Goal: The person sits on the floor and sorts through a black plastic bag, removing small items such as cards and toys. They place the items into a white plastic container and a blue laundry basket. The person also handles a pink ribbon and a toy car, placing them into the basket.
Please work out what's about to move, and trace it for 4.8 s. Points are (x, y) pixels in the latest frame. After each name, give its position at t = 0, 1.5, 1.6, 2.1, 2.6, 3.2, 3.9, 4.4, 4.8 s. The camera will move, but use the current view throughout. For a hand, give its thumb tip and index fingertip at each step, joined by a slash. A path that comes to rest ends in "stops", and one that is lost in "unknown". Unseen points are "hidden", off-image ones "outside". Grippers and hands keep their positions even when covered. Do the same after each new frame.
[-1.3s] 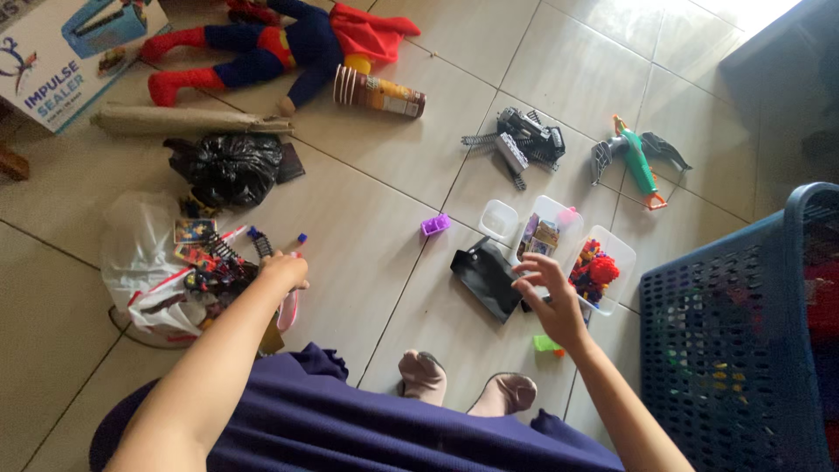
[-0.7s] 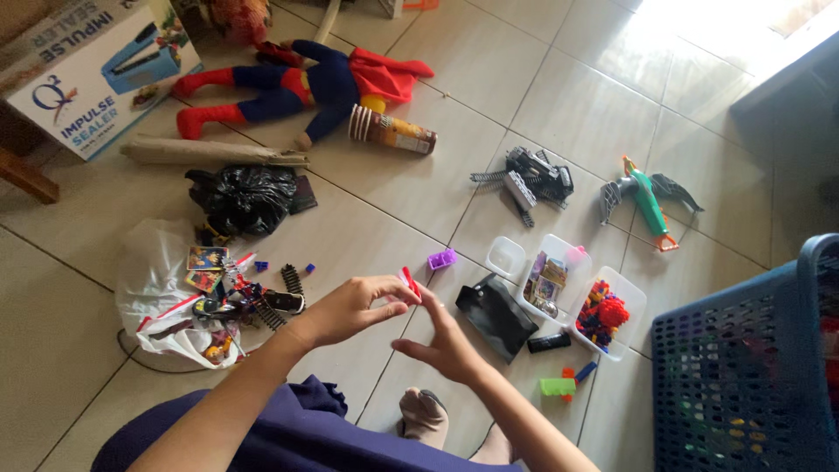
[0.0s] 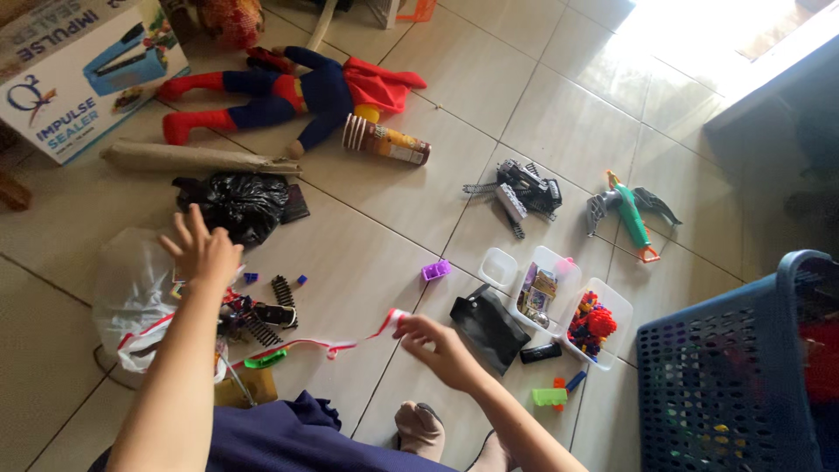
black plastic bag: (239, 206) (419, 340) (419, 340) (434, 341) (434, 341) (434, 341) (430, 346) (433, 332) (430, 332)
dark trading card: (295, 203) (295, 203) (295, 203) (295, 203) (480, 242) (549, 317) (541, 285) stops
left hand: (239, 247)/(223, 239) (385, 264)/(379, 252) (348, 251)/(340, 232) (309, 252)/(287, 226) (453, 275)/(456, 256) (498, 359)/(498, 331) (416, 381)/(416, 370) (417, 352)/(421, 340) (410, 331)/(415, 327)
right hand: (404, 345)/(398, 323) (447, 380)/(449, 350) (448, 379)/(446, 347) (459, 355)/(471, 320) (474, 334)/(481, 310) (539, 345)/(532, 341) (481, 337)/(475, 328) (429, 379)/(427, 367) (438, 363)/(430, 346)

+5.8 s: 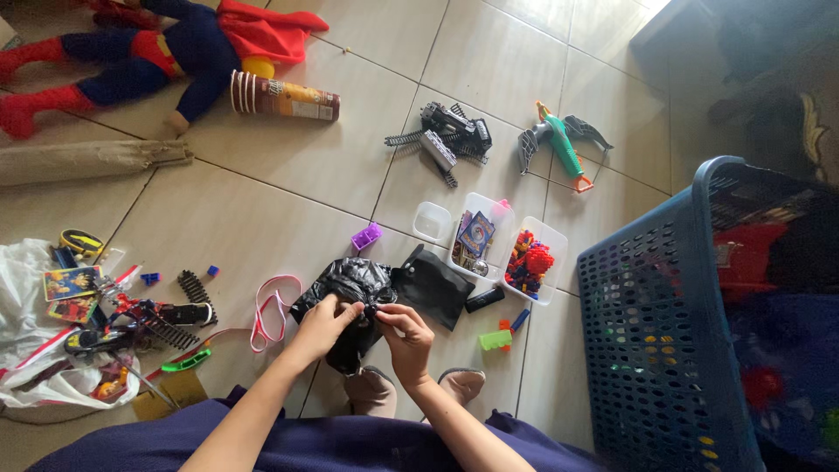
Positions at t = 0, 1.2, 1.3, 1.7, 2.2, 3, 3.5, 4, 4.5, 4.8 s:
black plastic bag: (349, 304) (351, 312) (351, 311) (349, 311) (351, 313) (350, 311) (350, 314) (350, 316) (370, 323) (369, 320)
left hand: (361, 305)/(348, 308) (357, 299)/(361, 299) (358, 301)/(362, 299) (367, 313)/(375, 303) (362, 312)/(369, 298) (364, 319)/(371, 329) (367, 315)/(367, 302) (365, 317)/(369, 312) (375, 319)/(375, 311) (378, 320)/(374, 304)
right hand: (378, 322)/(380, 315) (378, 319)/(380, 310) (374, 323)/(377, 312) (377, 327)/(374, 322) (385, 315)/(387, 307) (381, 320)/(381, 308) (381, 321)/(381, 313) (386, 319)/(386, 314) (399, 303)/(398, 301) (399, 300)/(396, 295)

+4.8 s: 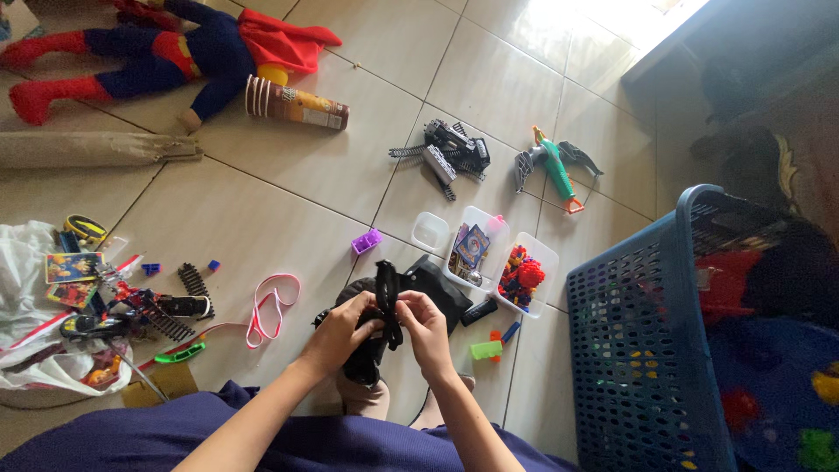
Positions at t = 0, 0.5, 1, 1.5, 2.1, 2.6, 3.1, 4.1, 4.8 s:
black plastic bag: (370, 323) (368, 318) (367, 321) (368, 324) (348, 311) (364, 318) (358, 314) (361, 315) (362, 321)
left hand: (380, 322)/(377, 307) (373, 313)/(371, 306) (369, 308)/(366, 306) (371, 309)/(368, 307) (354, 297)/(357, 299) (368, 303)/(360, 296) (369, 311)/(368, 298) (374, 315)/(373, 306) (376, 321)/(376, 310)
right hand: (400, 305)/(397, 300) (384, 322)/(388, 311) (387, 318)/(387, 318) (378, 331)/(393, 328) (370, 337)/(381, 309) (400, 307)/(397, 310) (387, 320)/(381, 320) (387, 322)/(390, 313) (390, 322)/(385, 323)

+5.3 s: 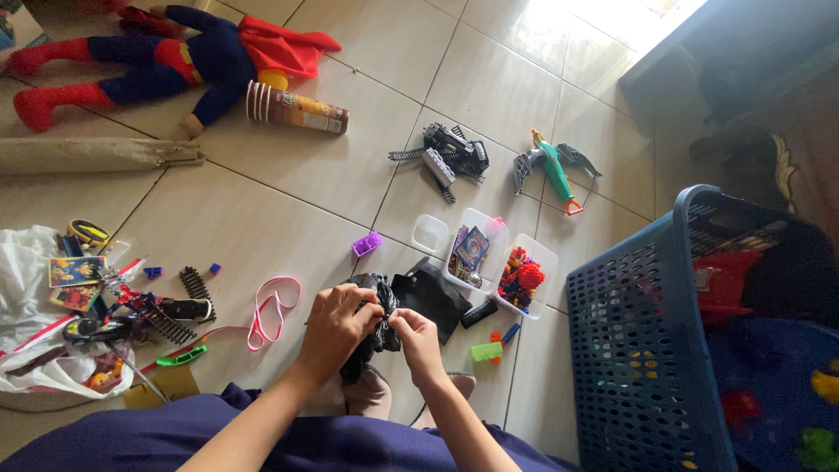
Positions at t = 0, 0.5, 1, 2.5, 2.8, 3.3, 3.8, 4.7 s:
right hand: (392, 319)/(387, 319) (385, 325)/(388, 322) stops

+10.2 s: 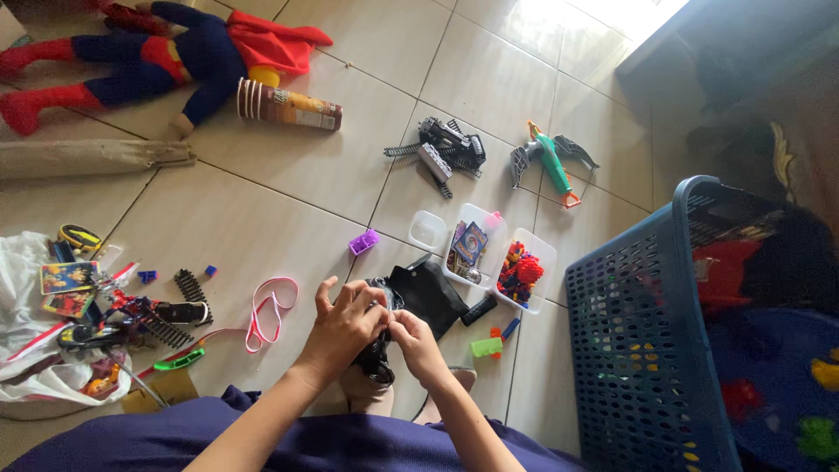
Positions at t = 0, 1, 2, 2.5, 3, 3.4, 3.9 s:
right hand: (390, 322)/(381, 323) (389, 320)/(385, 319) (390, 313)/(382, 315) (389, 323)/(391, 313) (388, 327)/(402, 307) (384, 318)/(400, 305) (383, 324)/(399, 316)

